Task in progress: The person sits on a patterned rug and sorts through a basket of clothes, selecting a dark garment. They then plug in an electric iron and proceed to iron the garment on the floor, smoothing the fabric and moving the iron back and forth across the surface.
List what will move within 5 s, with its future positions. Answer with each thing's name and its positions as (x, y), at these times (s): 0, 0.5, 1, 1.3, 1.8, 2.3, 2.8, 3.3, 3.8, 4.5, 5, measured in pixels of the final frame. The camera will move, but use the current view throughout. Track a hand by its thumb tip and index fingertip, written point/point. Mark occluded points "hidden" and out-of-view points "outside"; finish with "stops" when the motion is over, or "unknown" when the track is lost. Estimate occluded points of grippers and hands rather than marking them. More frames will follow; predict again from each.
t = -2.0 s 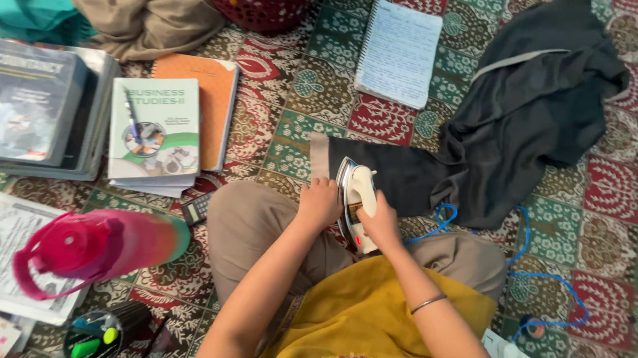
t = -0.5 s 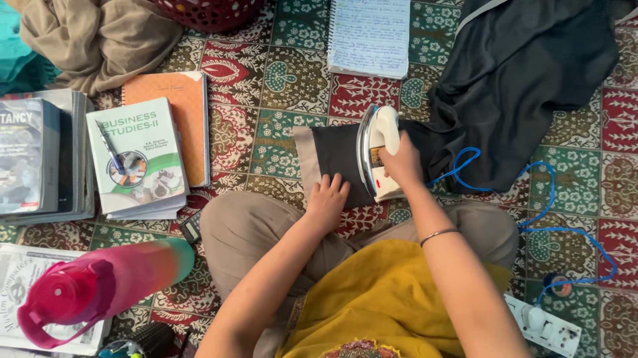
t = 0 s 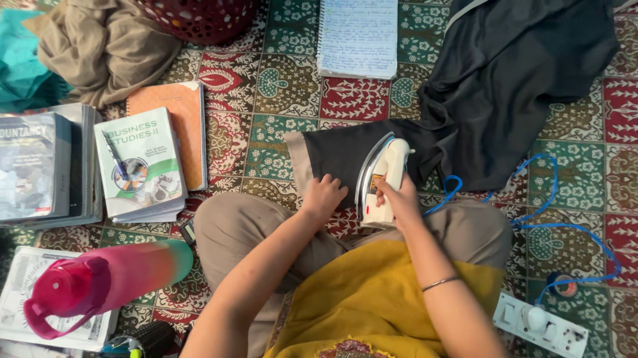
white electric iron with blue cord: (384, 179) (368, 177) (360, 160) (357, 149) (381, 169) (406, 156) (414, 146) (346, 188) (321, 140) (349, 177) (351, 135)
dark garment with beige cuffs: (488, 92) (467, 112) (462, 86) stops
left hand: (331, 204)/(339, 192) (268, 176)/(265, 171) (320, 197)/(312, 151) (326, 201)/(316, 155) (351, 204)/(329, 159) (352, 201)/(331, 157) (350, 203)/(328, 158) (276, 172)/(269, 156) (293, 155)/(275, 131) (330, 195)/(324, 173) (329, 195)/(326, 173)
right hand: (377, 183)/(384, 180) (363, 186)/(369, 180) (356, 162)/(359, 160) (354, 147)/(357, 141) (382, 169)/(390, 157) (412, 161)/(414, 147) (420, 144)/(426, 136) (353, 193)/(355, 184) (320, 139)/(327, 127) (350, 171)/(361, 169) (350, 126)/(364, 127)

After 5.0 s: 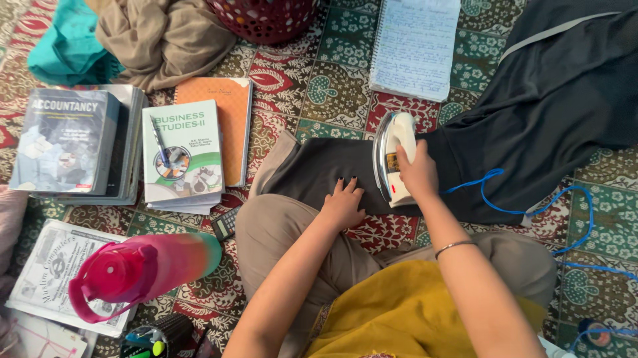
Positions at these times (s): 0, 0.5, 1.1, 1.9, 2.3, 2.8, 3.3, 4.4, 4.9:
white electric iron with blue cord: (396, 158) (412, 200) (424, 169) (424, 175) (359, 190) (355, 165) (388, 176) (405, 163) (419, 189)
left hand: (361, 214)/(360, 191) (364, 224)/(373, 184) (359, 215)/(371, 182) (336, 203)/(338, 177) (345, 185)/(340, 160) (344, 182)/(335, 160) (351, 187)/(346, 171) (368, 239)/(362, 177) (366, 238)/(358, 176)
right hand: (397, 149)/(410, 152) (417, 196)/(428, 198) (426, 158)/(435, 165) (420, 168)/(422, 169) (354, 190)/(358, 189) (356, 157)/(365, 154) (392, 169)/(404, 163) (401, 150)/(426, 148) (418, 178)/(422, 182)

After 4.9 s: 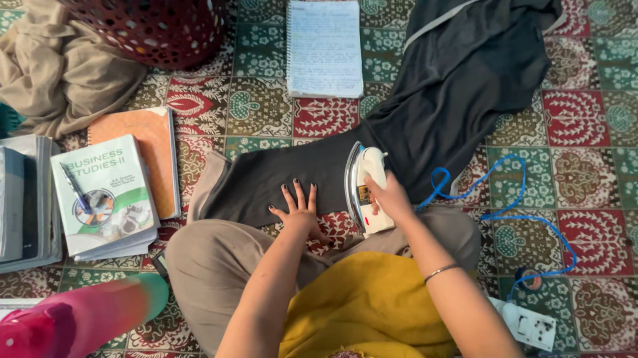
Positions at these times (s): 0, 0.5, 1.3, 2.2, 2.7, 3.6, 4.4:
white electric iron with blue cord: (369, 189) (374, 161) (395, 163) (372, 163) (281, 213) (300, 219) (317, 175)
dark garment with beige cuffs: (444, 107) (444, 107) (444, 107) (458, 113) (382, 126) stops
left hand: (329, 246)/(311, 187) (329, 244)/(311, 184) (337, 218)/(330, 196) (279, 216)/(275, 203) (241, 215)/(234, 214) (272, 215)/(264, 210) (302, 211)/(296, 206)
right hand: (365, 179)/(370, 181) (370, 149)/(375, 151) (385, 162)/(388, 158) (367, 178)/(370, 173) (276, 215)/(285, 206) (297, 218)/(306, 210) (313, 168)/(322, 159)

